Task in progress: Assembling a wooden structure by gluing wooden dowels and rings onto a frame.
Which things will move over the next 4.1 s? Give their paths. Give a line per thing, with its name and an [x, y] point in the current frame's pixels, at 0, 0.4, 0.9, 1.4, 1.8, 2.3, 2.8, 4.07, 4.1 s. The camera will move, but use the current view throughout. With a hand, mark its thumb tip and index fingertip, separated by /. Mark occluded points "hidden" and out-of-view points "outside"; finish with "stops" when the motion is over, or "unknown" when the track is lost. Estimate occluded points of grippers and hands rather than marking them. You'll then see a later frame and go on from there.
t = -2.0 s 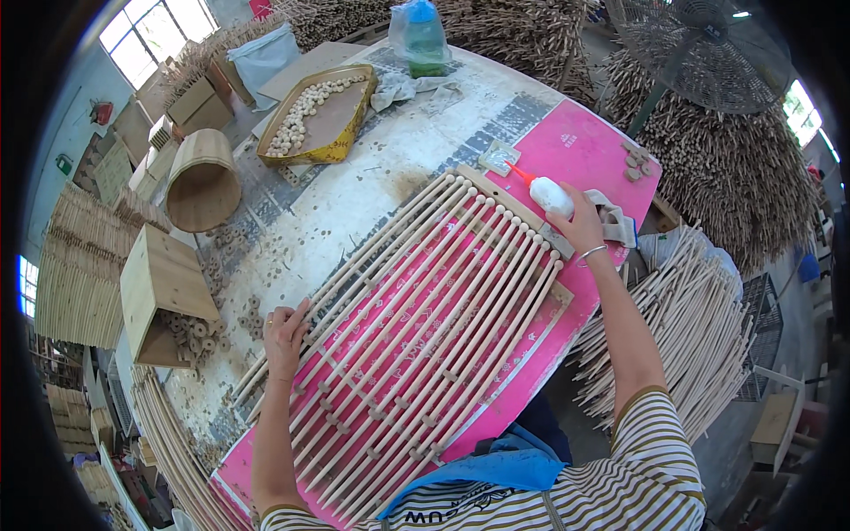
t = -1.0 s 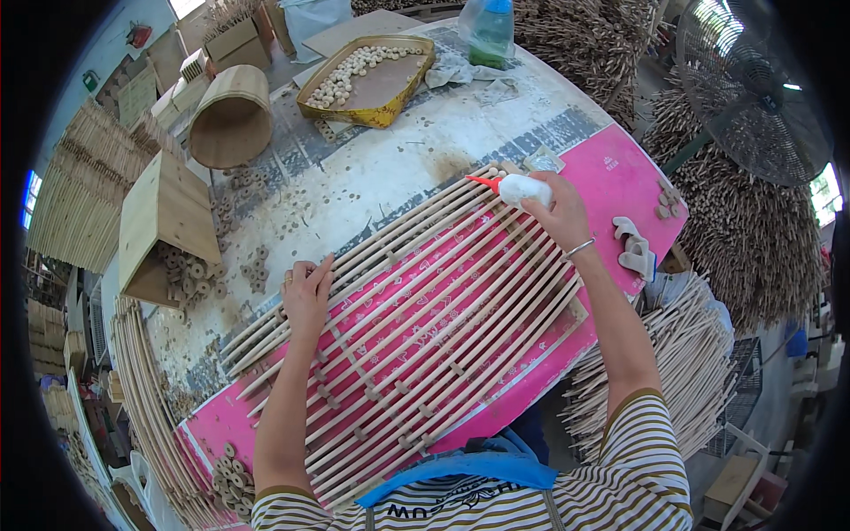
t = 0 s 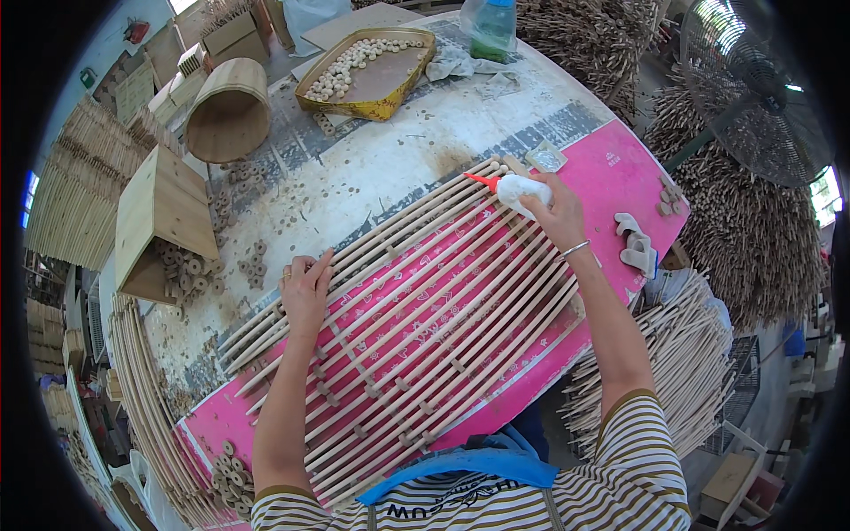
white glue bottle with red nozzle: [521, 192] [517, 198] [525, 202] [531, 206] [537, 211] [536, 221] [544, 233] [557, 255] [557, 255]
right hand: [522, 198]/[533, 180] [519, 202]/[530, 186] [527, 205]/[537, 188] [534, 209]/[542, 195] [538, 213]/[546, 199] [539, 224]/[547, 211] [546, 234]/[553, 219] [560, 258]/[567, 243] [560, 258]/[567, 243]

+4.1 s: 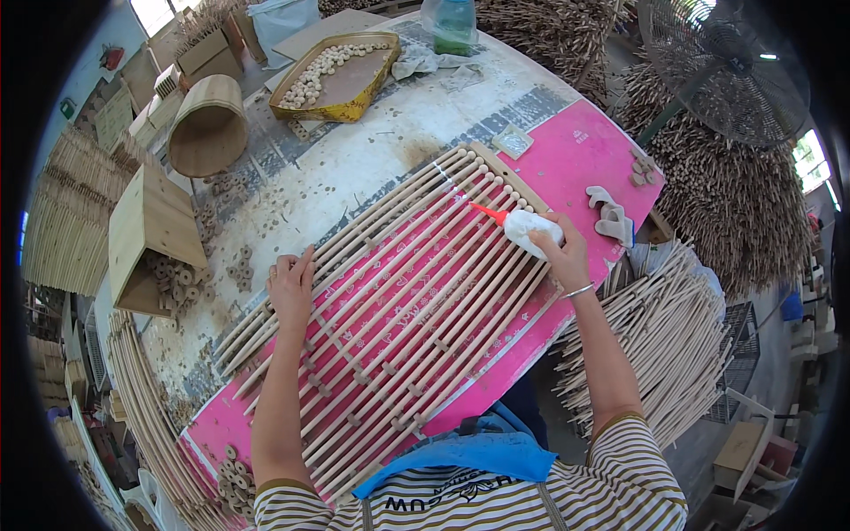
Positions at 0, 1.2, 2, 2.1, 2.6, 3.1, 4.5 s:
white glue bottle with red nozzle: [530, 231] [529, 242] [541, 254] [543, 255] [550, 265] [550, 270] [562, 280]
right hand: [533, 234]/[539, 219] [533, 247]/[541, 232] [546, 257]/[552, 243] [548, 258]/[556, 243] [554, 268]/[560, 253] [552, 276]/[560, 260] [566, 287]/[576, 270]

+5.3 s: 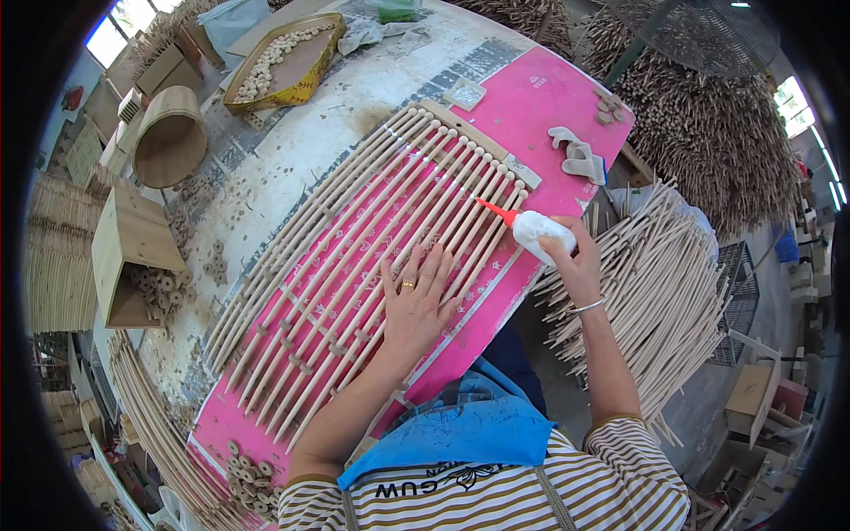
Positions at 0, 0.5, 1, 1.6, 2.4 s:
white glue bottle with red nozzle: [539, 234] [549, 238] [549, 246] [557, 255] [562, 263]
right hand: [543, 240]/[552, 223] [553, 245]/[561, 228] [553, 252]/[563, 235] [561, 262]/[570, 247] [567, 270]/[574, 254]

